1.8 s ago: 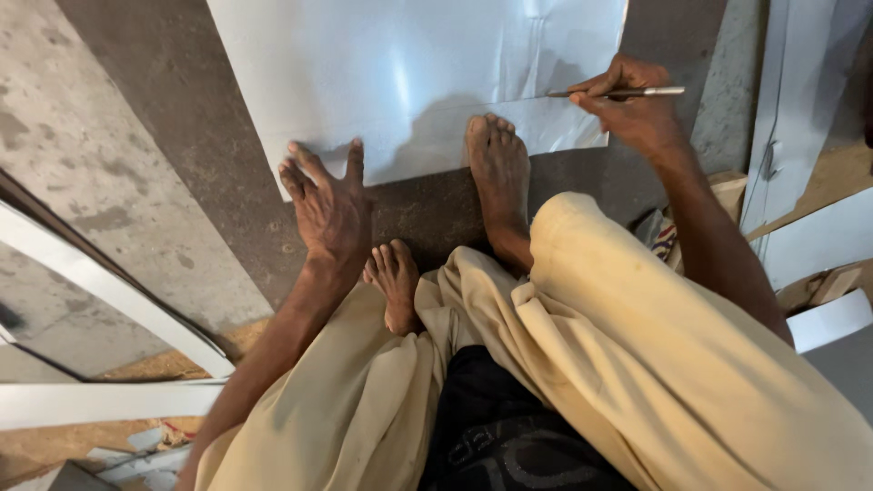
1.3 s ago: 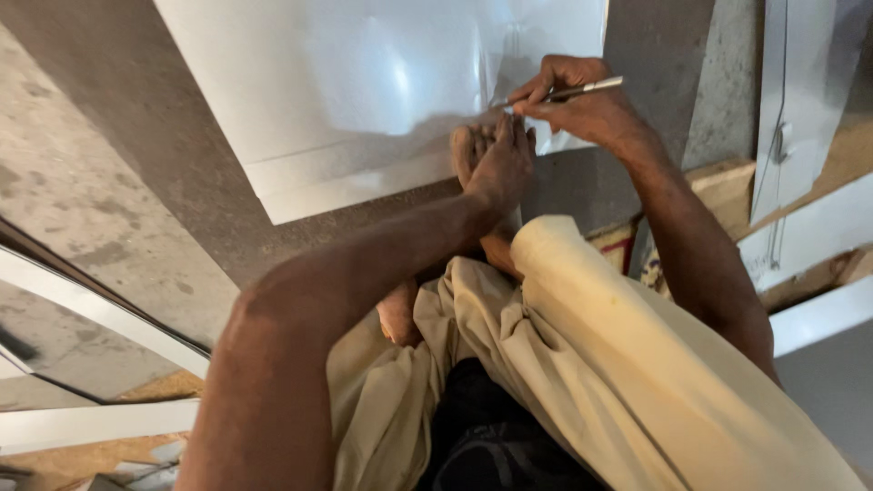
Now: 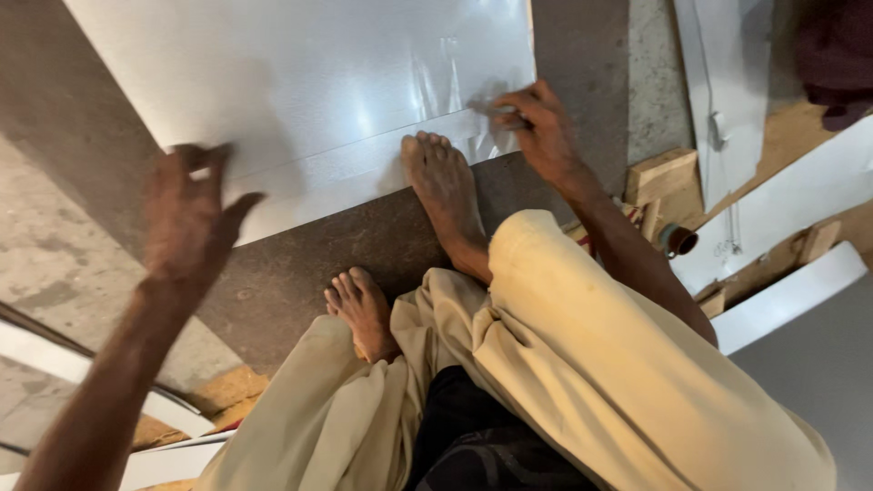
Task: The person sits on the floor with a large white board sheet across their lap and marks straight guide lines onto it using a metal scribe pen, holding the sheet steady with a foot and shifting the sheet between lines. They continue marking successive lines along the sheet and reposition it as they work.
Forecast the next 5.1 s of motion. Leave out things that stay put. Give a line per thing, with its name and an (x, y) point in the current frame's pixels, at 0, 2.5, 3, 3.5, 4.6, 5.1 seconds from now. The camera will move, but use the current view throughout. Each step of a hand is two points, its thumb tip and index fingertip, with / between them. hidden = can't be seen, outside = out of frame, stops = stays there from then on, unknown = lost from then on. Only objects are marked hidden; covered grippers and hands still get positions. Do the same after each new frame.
metal scribe pen: (510, 120) (488, 65) hidden hidden (481, 81) (479, 81)
narrow silver-white template strip: (352, 158) (380, 121) (362, 133) (340, 132) (344, 127) (350, 141)
right hand: (504, 118)/(500, 100) (488, 92)/(490, 80) (476, 94)/(487, 82) (457, 92)/(476, 88) (454, 94)/(484, 85) (460, 95)/(485, 80)

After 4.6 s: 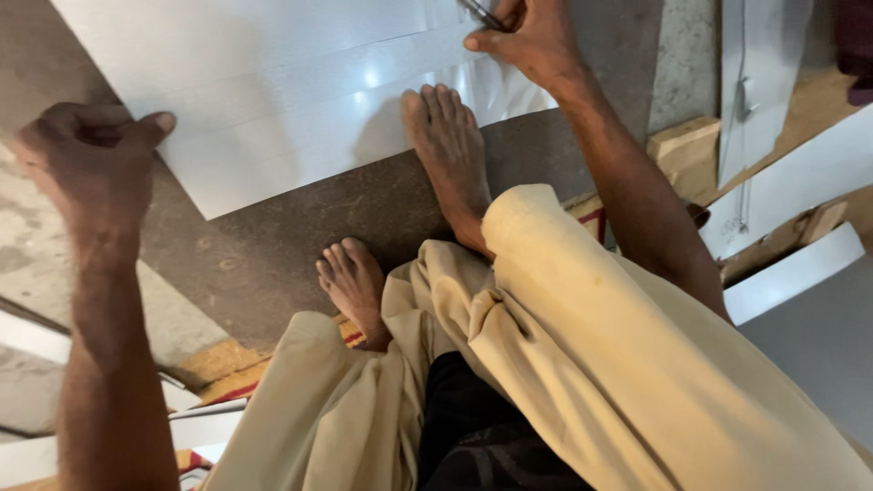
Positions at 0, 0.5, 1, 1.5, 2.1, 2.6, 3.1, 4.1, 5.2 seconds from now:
metal scribe pen: (488, 18) (485, 19) (476, 22) (476, 17) outside (163, 51) (185, 87) (558, 2) (492, 38)
narrow silver-white template strip: (321, 71) (329, 90) (320, 101) (312, 96) (290, 94) (267, 88) (281, 92) (291, 97) (311, 92)
left hand: (153, 127)/(124, 124) (176, 132)/(147, 135) (170, 137)/(144, 149) (164, 134)/(137, 138) (196, 155)/(177, 123) (257, 168)/(229, 99) (265, 176)/(236, 108) (275, 172)/(245, 114) (185, 162)/(138, 110)
right hand: (455, 34)/(493, 23) (463, 37)/(494, 18) (448, 40)/(481, 19) (451, 37)/(484, 10) outside (135, 77)/(153, 66) (154, 103)/(171, 97) (517, 9)/(541, 12) (471, 47)/(474, 11)

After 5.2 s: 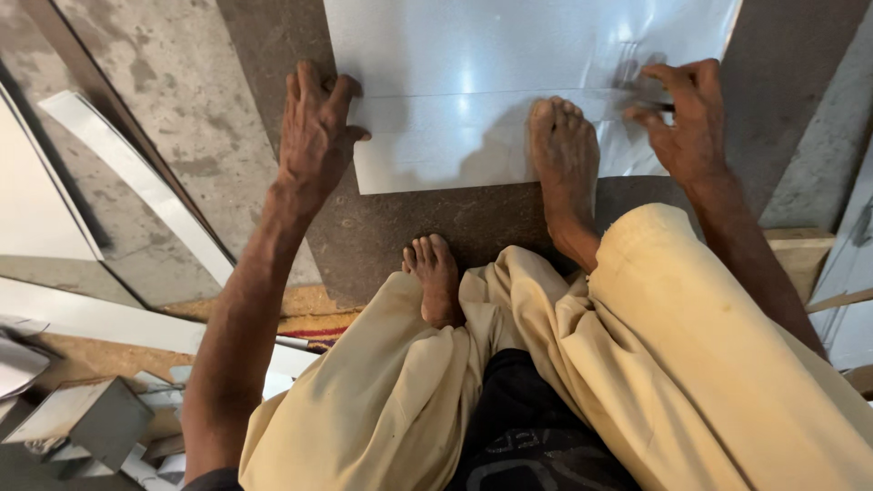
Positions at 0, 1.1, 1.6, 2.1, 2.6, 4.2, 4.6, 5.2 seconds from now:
metal scribe pen: (660, 106) (705, 82) (709, 50) (702, 59) (697, 46) hidden hidden (664, 55)
narrow silver-white template strip: (498, 112) (537, 61) (496, 55) (505, 56) (503, 61) (490, 76) (487, 75) (489, 67)
right hand: (637, 109)/(652, 80) (671, 43)/(697, 31) (666, 46)/(696, 48) (664, 55)/(689, 45) (657, 61)/(679, 40) unknown

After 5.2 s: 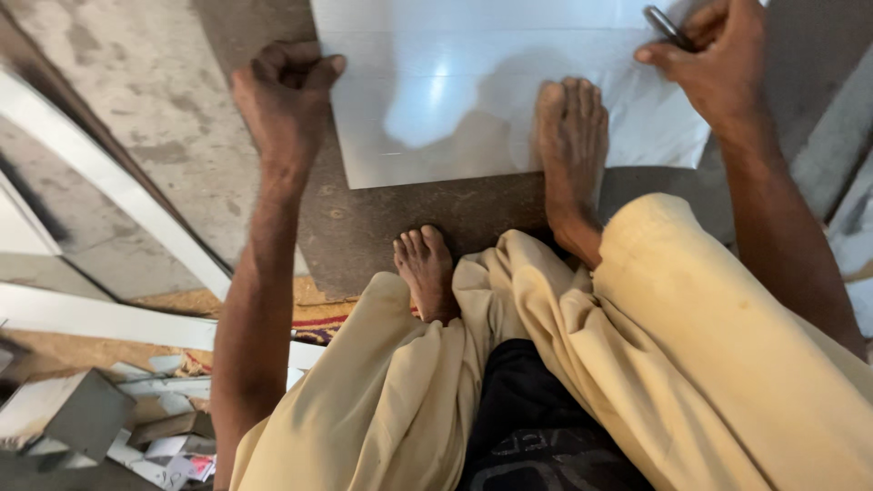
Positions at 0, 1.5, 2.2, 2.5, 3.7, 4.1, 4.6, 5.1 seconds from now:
metal scribe pen: (677, 38) outside outside outside (745, 27) (795, 40) (789, 42) (709, 123)
narrow silver-white template strip: (491, 49) (487, 52) (500, 21) (500, 27) (478, 58) (490, 53) stops
left hand: (334, 57)/(318, 53) (342, 67)/(330, 49) (424, 98)/(431, 39) (426, 92)/(431, 37) (435, 123)/(426, 53) (429, 128)/(422, 55) stops
right hand: (652, 55)/(693, 36) outside outside outside (696, 29)/(736, 39) (746, 28)/(778, 37) (740, 32)/(764, 39) (688, 100)/(707, 117)

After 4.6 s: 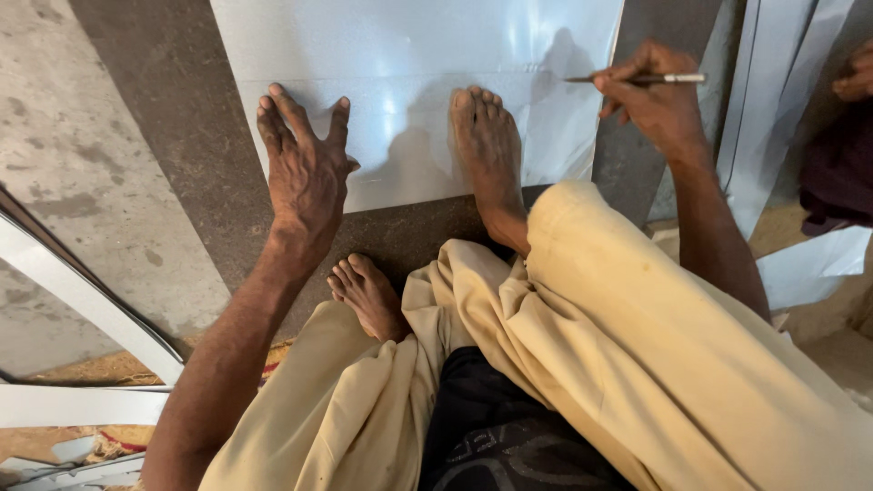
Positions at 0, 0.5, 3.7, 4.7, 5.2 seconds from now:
metal scribe pen: (636, 79) (590, 144) hidden hidden (565, 34)
narrow silver-white template strip: (402, 94) (401, 92) hidden (397, 74) (420, 59)
right hand: (600, 73)/(618, 78) (571, 127)/(588, 139) unknown

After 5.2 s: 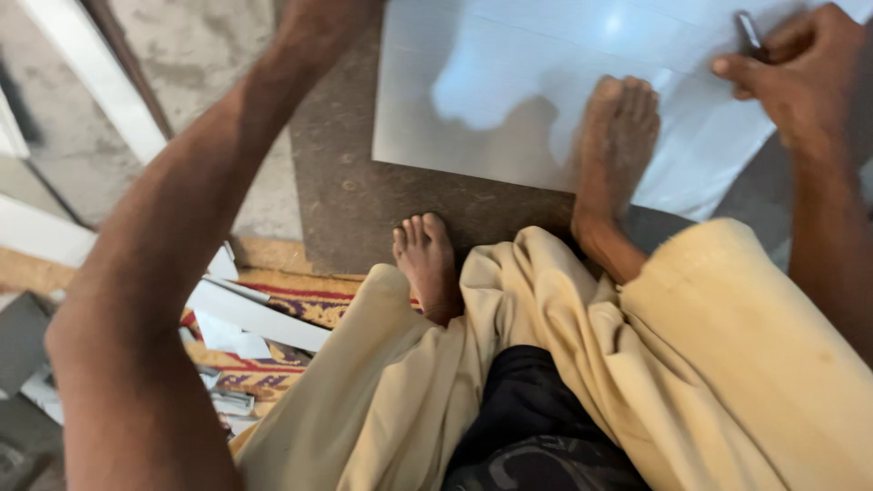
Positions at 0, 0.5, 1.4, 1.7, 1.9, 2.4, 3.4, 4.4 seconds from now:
metal scribe pen: (754, 45) (765, 36) (754, 36) (750, 38) (771, 26) outside outside outside
narrow silver-white template strip: (566, 25) (588, 20) (570, 5) (559, 10) (565, 6) outside outside (570, 18)
right hand: (729, 67)/(766, 55) (734, 54)/(782, 45) (708, 54)/(772, 47) (704, 55)/(768, 46) (716, 49)/(787, 35) outside outside (827, 76)/(859, 95)

